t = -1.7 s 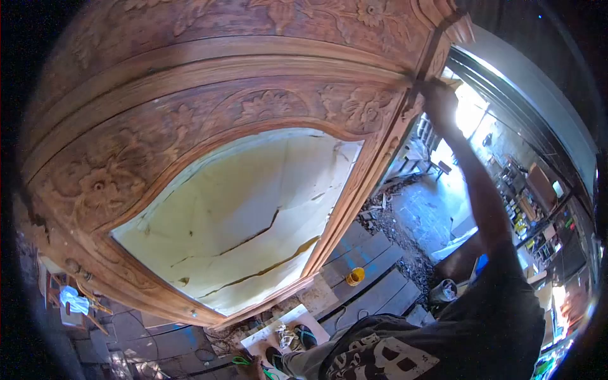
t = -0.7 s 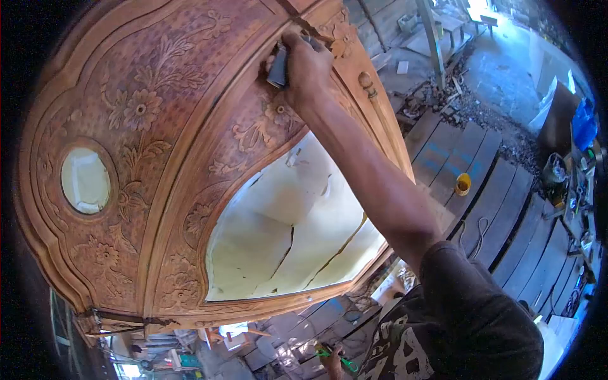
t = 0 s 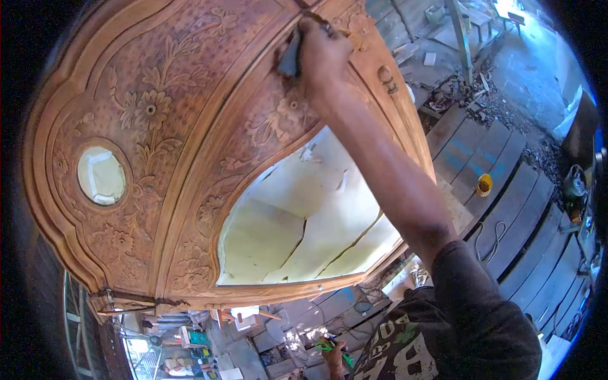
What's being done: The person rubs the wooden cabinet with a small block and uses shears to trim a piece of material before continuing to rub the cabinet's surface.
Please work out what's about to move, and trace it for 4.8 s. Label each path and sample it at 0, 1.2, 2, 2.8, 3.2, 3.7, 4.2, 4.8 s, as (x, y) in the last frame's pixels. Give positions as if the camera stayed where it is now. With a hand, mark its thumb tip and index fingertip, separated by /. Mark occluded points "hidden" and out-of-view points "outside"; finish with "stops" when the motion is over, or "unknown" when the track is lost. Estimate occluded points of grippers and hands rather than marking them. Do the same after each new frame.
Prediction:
green-handled scissors: (337, 351) (346, 334) (348, 360) outside outside outside stops
small dark flat block: (290, 54) (390, 266) (335, 337) (174, 310) (187, 317) (175, 316) (186, 319) (185, 329)
wooden-handled brush: (327, 344) (334, 328) (345, 354) outside outside outside stops
left hand: (343, 342)/(329, 337) (349, 324)/(338, 323) (355, 349)/(350, 340) outside outside outside stops
right hand: (297, 29)/(295, 37) (385, 267)/(382, 264) (322, 333)/(324, 330) (173, 308)/(166, 306) (185, 320)/(181, 318) (168, 300)/(170, 305) (175, 311)/(174, 310) (184, 332)/(182, 328)

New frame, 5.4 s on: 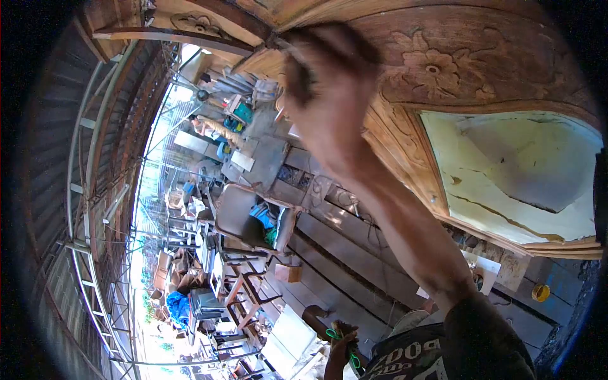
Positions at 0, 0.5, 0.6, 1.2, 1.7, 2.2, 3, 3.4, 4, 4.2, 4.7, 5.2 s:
green-handled scissors: (344, 347) (345, 346) (343, 345) (346, 346) (344, 340) (342, 341) (349, 335) (352, 330) (356, 307) (371, 288) (395, 264) (412, 260)
small dark flat block: (297, 72) (301, 121) (309, 75) (296, 63) (334, 144) (328, 90) (346, 97) (369, 134) (371, 262) (388, 261) (422, 280) (432, 295)
wooden-handled brush: (339, 332) (340, 330) (339, 330) (341, 330) (338, 324) (338, 327) (346, 321) (349, 317) (356, 295) (371, 272) (390, 247) (400, 246)
left hand: (354, 333)/(350, 326) (355, 334)/(353, 328) (354, 331)/(352, 326) (354, 332)/(352, 326) (352, 327)/(352, 322) (350, 328)/(350, 322) (359, 324)/(358, 319) (361, 318)/(359, 316) (370, 312)/(370, 294) (389, 280)/(386, 262) (400, 241)/(399, 235) (412, 241)/(418, 239)
right hand: (298, 67)/(293, 51) (299, 113)/(294, 99) (298, 85)/(301, 67) (307, 68)/(295, 46) (334, 142)/(331, 130) (326, 95)/(321, 78) (351, 100)/(337, 86) (373, 125)/(359, 126) (359, 253)/(359, 239) (397, 246)/(395, 232) (420, 292)/(425, 273) (439, 278)/(442, 267)

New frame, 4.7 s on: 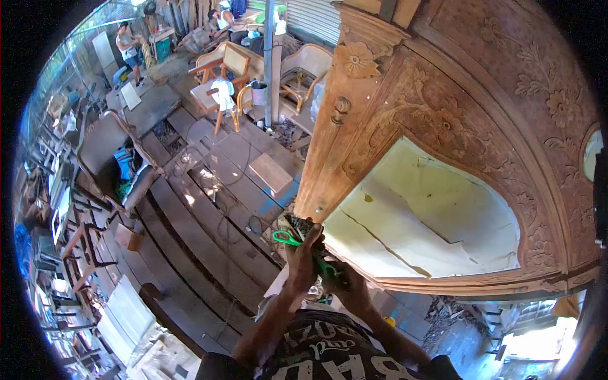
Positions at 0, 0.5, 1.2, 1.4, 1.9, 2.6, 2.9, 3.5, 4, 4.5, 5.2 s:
green-handled scissors: (304, 250) (317, 250) (346, 261) (348, 267) (354, 258) (401, 83) (400, 83) (405, 81) (404, 79) (402, 88) (413, 86)
small dark flat block: (326, 271) (336, 286) (328, 279) (332, 287) hidden hidden hidden hidden hidden hidden hidden
wooden-handled brush: (302, 232) (309, 234) (322, 283) (322, 287) (321, 280) (271, 292) (265, 284) (266, 278) (264, 279) (258, 279) (258, 274)
left hand: (318, 228)/(312, 223) (326, 231)/(326, 232) (303, 256)/(322, 259) (331, 273)/(331, 270) (331, 275)/(326, 268) (278, 289)/(281, 287) (273, 284)/(273, 282) (274, 278)/(276, 276) (272, 278)/(273, 277) (262, 276)/(266, 275) (264, 269)/(268, 270)
right hand: (325, 282)/(328, 265) (343, 271)/(346, 262) (372, 281)/(366, 276) (378, 280)/(371, 273) (352, 256)/(347, 258) (388, 81)/(387, 75) (390, 79)/(395, 74) (400, 76)/(394, 70) (397, 72)/(389, 65) (386, 93)/(392, 83) (402, 77)/(392, 76)

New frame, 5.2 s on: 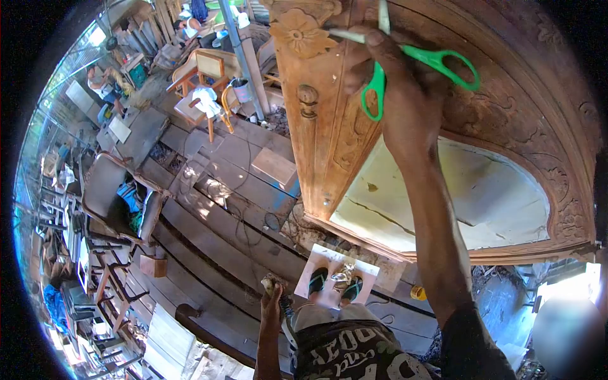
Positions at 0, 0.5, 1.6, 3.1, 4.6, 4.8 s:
green-handled scissors: (389, 49) (390, 59) (386, 59) (333, 173) (348, 46) (350, 42)
wooden-handled brush: (273, 289) (273, 289) (270, 293) (269, 310) (255, 330) (257, 329)
left hand: (278, 284)/(283, 282) (276, 284)/(280, 281) (277, 289)/(279, 288) (271, 303)/(274, 301) (253, 323)/(254, 319) (255, 323)/(257, 319)
right hand: (368, 40)/(356, 42) (362, 54)/(348, 53) (356, 56)/(345, 43) (314, 165)/(312, 141) (322, 26)/(331, 11) (331, 22)/(339, 11)

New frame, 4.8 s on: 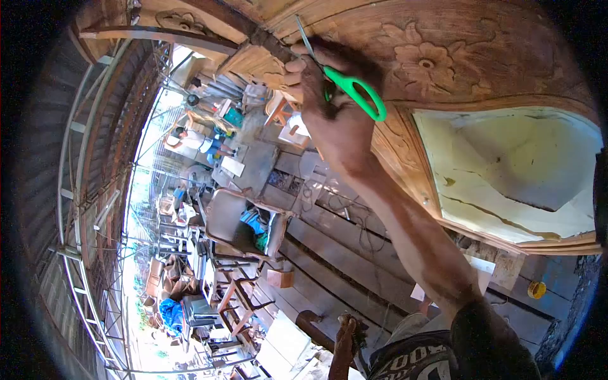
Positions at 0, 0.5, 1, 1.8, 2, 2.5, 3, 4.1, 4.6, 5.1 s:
green-handled scissors: (329, 74) (339, 76) (318, 72) (334, 72) (311, 99) (326, 80) (332, 70) (370, 179) (389, 258) (399, 249)
wooden-handled brush: (351, 328) (353, 326) (352, 326) (350, 323) (351, 324) (350, 323) (353, 320) (349, 309) (346, 269) (345, 269)
left hand: (350, 322)/(354, 319) (351, 318)/(356, 316) (353, 319)/(356, 315) (352, 315)/(357, 313) (351, 316)/(355, 312) (349, 314)/(353, 312) (354, 314)/(357, 308) (352, 303)/(357, 298) (362, 259)/(362, 251) (354, 259)/(357, 249)
right hand: (303, 68)/(301, 57) (306, 73)/(303, 61) (284, 70)/(287, 51) (304, 65)/(296, 72) (285, 89)/(271, 83) (310, 72)/(294, 60) (300, 81)/(297, 75) (364, 151)/(351, 163) (361, 253)/(362, 252) (392, 250)/(384, 256)

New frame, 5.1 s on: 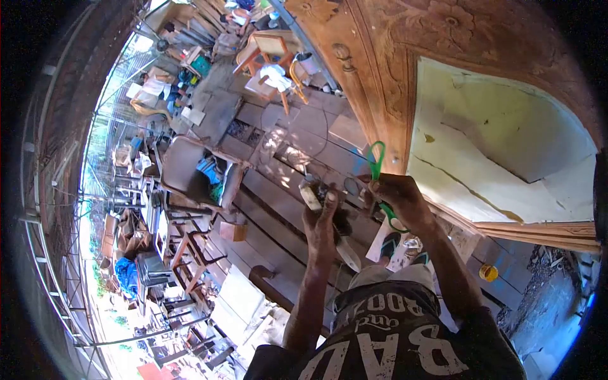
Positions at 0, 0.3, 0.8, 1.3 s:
green-handled scissors: (380, 188) (364, 206) (365, 203) outside
wooden-handled brush: (319, 207) (331, 210) (334, 214) (308, 261)
left hand: (331, 195)/(332, 188) (355, 205)/(347, 199) (351, 210)/(346, 203) (318, 253)/(315, 253)
right hand: (374, 186)/(363, 195) (369, 218)/(367, 224) (374, 220)/(372, 218) (360, 8)/outside

